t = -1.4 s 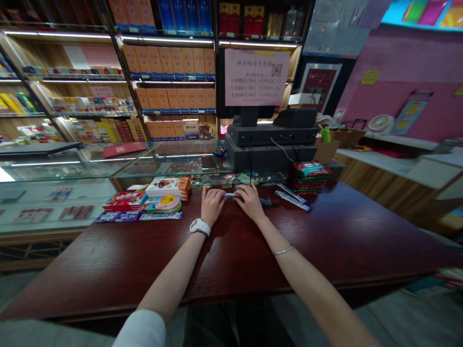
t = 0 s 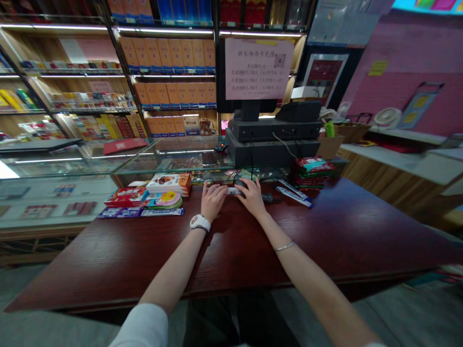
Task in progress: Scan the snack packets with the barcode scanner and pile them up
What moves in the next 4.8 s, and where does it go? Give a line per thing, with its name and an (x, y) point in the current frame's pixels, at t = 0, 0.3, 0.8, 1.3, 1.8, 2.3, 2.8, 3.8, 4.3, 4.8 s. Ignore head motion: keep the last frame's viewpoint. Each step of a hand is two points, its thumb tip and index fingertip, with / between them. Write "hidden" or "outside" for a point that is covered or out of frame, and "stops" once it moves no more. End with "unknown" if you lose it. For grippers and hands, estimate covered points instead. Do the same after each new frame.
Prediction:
black handheld barcode scanner: (263, 198) (263, 198) (250, 192) (248, 194) (248, 193) (241, 193) (239, 195) (248, 190) (252, 196) (252, 196)
slim blue and white snack packet: (232, 191) (231, 190) (225, 185) (222, 184) (218, 181) (214, 181) (214, 182) (216, 182) (220, 183) (225, 185)
left hand: (226, 195)/(230, 189) (224, 194)/(228, 187) (217, 190)/(219, 185) (215, 190)/(217, 185) (212, 188)/(212, 183) (207, 188)/(207, 183) (207, 188)/(207, 183) (208, 188)/(209, 183) (213, 189)/(213, 184) (218, 191)/(219, 185)
right hand: (237, 192)/(234, 186) (238, 191)/(235, 186) (251, 193)/(252, 177) (246, 202)/(244, 187) (248, 198)/(246, 186) (242, 200)/(240, 182) (241, 201)/(237, 184) (251, 197)/(243, 182) (258, 200)/(245, 185) (259, 197)/(246, 184)

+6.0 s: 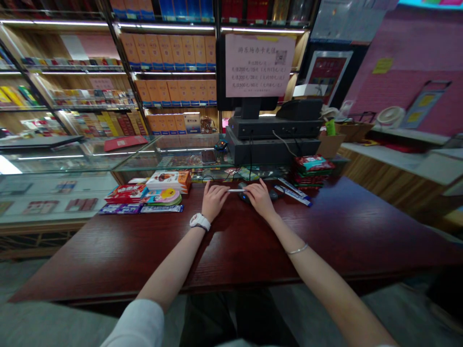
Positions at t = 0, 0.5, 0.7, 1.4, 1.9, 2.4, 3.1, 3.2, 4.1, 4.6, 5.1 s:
slim blue and white snack packet: (236, 191) (236, 191) (236, 191) (216, 198) (175, 209) (161, 219) (157, 216) stops
left hand: (229, 193)/(231, 190) (229, 195)/(232, 190) (228, 194)/(230, 190) (208, 200)/(210, 196) (166, 214)/(169, 209) (152, 223)/(156, 221) (162, 231)/(160, 217) (163, 231)/(161, 217) (164, 227)/(159, 210) (211, 216)/(215, 199) (269, 215)/(274, 203)
right hand: (245, 192)/(241, 190) (246, 189)/(243, 188) (243, 193)/(242, 188) (228, 202)/(223, 200) (188, 213)/(183, 212) (174, 221)/(168, 219) (168, 235)/(167, 224) (169, 234)/(168, 223) (178, 230)/(174, 213) (228, 210)/(223, 195) (290, 204)/(290, 191)

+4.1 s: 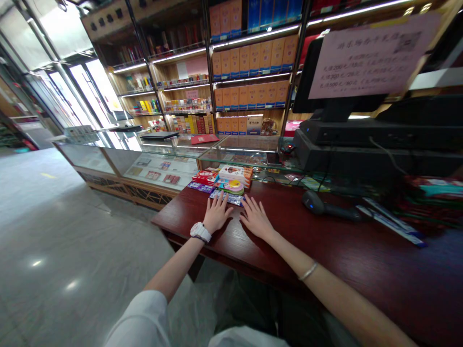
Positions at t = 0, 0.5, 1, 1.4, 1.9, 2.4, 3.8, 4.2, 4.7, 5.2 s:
slim blue and white snack packet: (390, 226) (390, 226) (390, 226) (390, 226) (390, 217) (400, 218) (434, 232) (378, 208) (318, 188) (309, 190)
left hand: (232, 208)/(229, 193) (276, 211)/(282, 197) (347, 232)/(357, 222) (387, 240)/(391, 229) (397, 233)/(398, 223) (395, 237)/(406, 228) (409, 240)/(426, 234) (361, 209)/(371, 204) (304, 192)/(312, 186) (298, 193)/(305, 189)
right hand: (242, 214)/(240, 199) (294, 212)/(291, 196) (385, 231)/(388, 215) (406, 240)/(406, 226) (399, 229)/(398, 223) (410, 232)/(406, 225) (437, 245)/(431, 237) (381, 214)/(376, 206) (319, 193)/(316, 185) (312, 193)/(309, 188)

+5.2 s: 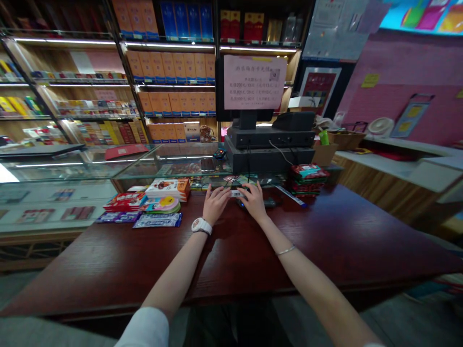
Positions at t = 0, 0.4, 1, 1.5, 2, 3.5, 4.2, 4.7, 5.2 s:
black handheld barcode scanner: (250, 203) (250, 203) (250, 201) (250, 202) (246, 205) (239, 204) (245, 201) (247, 200) (255, 202)
slim blue and white snack packet: (235, 194) (235, 193) (228, 190) (227, 190) (226, 188) (216, 187) (222, 188) (225, 190) (236, 194)
left hand: (228, 198)/(233, 193) (227, 198)/(231, 194) (221, 196)/(224, 192) (220, 196)/(224, 192) (220, 195)/(222, 191) (210, 193)/(213, 190) (215, 194)/(218, 192) (219, 195)/(221, 192) (229, 199)/(233, 195)
right hand: (239, 194)/(237, 190) (240, 196)/(237, 186) (249, 212)/(246, 192) (247, 212)/(245, 195) (242, 213)/(242, 194) (233, 212)/(235, 192) (240, 208)/(243, 192) (239, 205)/(243, 189) (245, 199)/(241, 190)

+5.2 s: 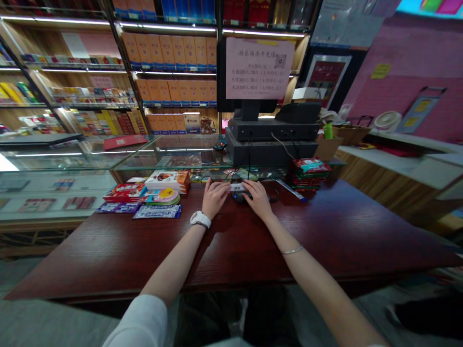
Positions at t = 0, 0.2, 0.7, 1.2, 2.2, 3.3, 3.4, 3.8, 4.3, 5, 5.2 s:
slim blue and white snack packet: (236, 187) (237, 188) (229, 193) (209, 196) (166, 203) (167, 211) (166, 212) (166, 212) (155, 210) stops
left hand: (228, 192)/(232, 188) (230, 193)/(234, 189) (221, 195)/(224, 194) (199, 200)/(205, 193) (153, 209)/(157, 202) (155, 218)/(158, 208) (156, 218)/(158, 209) (156, 217)/(157, 207) (180, 209)/(180, 196) (264, 210)/(266, 197) (277, 210)/(280, 199)
right hand: (245, 193)/(241, 183) (246, 191)/(241, 184) (238, 194)/(236, 194) (217, 196)/(216, 195) (170, 206)/(166, 204) (171, 214)/(170, 207) (171, 214)/(170, 208) (170, 214)/(170, 205) (199, 205)/(194, 192) (278, 196)/(277, 183) (286, 199)/(286, 187)

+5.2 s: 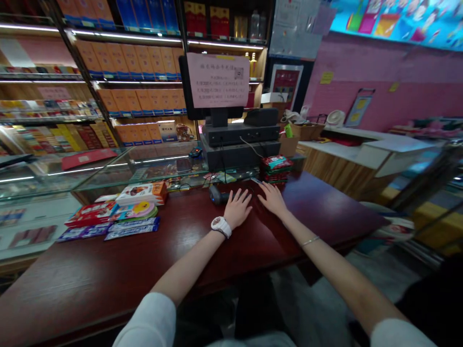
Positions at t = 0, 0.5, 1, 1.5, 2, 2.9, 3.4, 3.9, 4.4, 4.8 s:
slim blue and white snack packet: (257, 182) (257, 182) (257, 182) (271, 198) (268, 195) (238, 187) (210, 188) (200, 192) (202, 196) (201, 197)
left hand: (252, 207)/(253, 195) (261, 202)/(262, 191) (260, 201)/(261, 191) (267, 206)/(269, 196) (266, 205)/(270, 197) (233, 192)/(233, 184) (204, 192)/(205, 185) (193, 196)/(195, 188) (193, 199)/(196, 200) (194, 198)/(196, 202)
right hand: (260, 195)/(258, 184) (263, 196)/(263, 187) (263, 198)/(263, 190) (279, 206)/(276, 198) (274, 201)/(272, 198) (246, 192)/(242, 189) (217, 190)/(214, 186) (209, 193)/(206, 188) (212, 195)/(208, 196) (207, 199)/(206, 200)

